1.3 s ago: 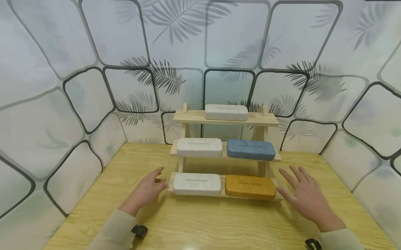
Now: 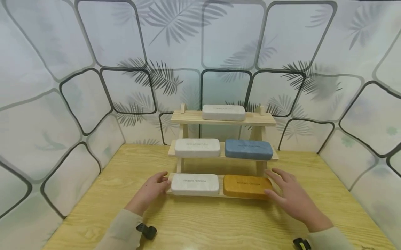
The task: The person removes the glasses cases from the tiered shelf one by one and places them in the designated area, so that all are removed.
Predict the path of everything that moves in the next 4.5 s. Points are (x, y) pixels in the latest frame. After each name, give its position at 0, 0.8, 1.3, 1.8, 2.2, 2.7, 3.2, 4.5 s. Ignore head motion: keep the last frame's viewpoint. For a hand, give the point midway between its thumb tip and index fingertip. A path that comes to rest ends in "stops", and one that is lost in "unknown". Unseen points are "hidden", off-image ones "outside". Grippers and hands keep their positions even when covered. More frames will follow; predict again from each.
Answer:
orange glasses case: (248, 186) (248, 186) (248, 186) (248, 186) (247, 186) (248, 186) (247, 185) (273, 184)
right hand: (264, 180) (253, 180) (245, 181) (241, 185) (241, 187) (240, 186) (238, 187) (264, 185)

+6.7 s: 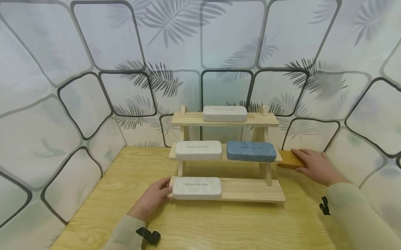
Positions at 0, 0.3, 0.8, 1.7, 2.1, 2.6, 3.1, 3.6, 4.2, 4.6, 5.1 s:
right hand: (293, 160) (290, 158) (288, 160) (286, 160) (285, 160) (286, 157) (290, 158) (292, 161) (280, 167) (259, 177) (238, 186)

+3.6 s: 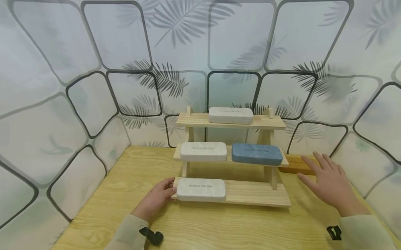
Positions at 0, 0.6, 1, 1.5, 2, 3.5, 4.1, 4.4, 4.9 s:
right hand: (298, 165) (287, 170) (265, 180) (244, 188) (227, 192) (197, 190) stops

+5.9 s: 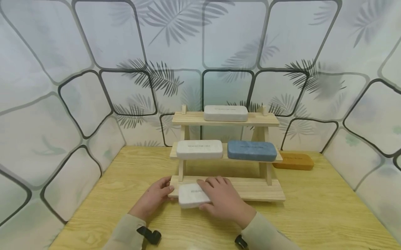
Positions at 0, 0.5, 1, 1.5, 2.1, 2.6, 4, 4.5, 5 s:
white glasses case: (203, 195) (215, 198) (233, 197) (256, 193) (277, 189) (291, 184) (301, 179) stops
right hand: (198, 193) (209, 196) (228, 196) (250, 192) (272, 189) (286, 184) (297, 178) stops

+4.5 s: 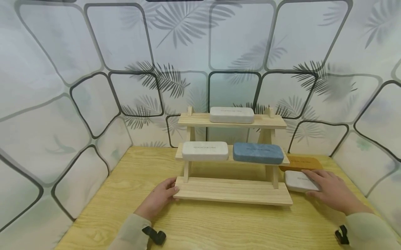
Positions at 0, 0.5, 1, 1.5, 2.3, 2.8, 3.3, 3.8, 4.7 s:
white glasses case: (308, 183) (308, 181) (308, 179) (305, 175) (305, 174) (303, 174) (310, 175) stops
right hand: (302, 182) (302, 180) (302, 178) (301, 176) (298, 173) (296, 172) (295, 168) (296, 164) (290, 156)

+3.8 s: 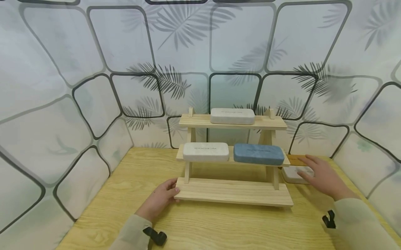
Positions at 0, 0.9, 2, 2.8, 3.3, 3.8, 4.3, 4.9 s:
right hand: (297, 165) (290, 157) (265, 154) (251, 152) (249, 153) (248, 152) (249, 153) (252, 157)

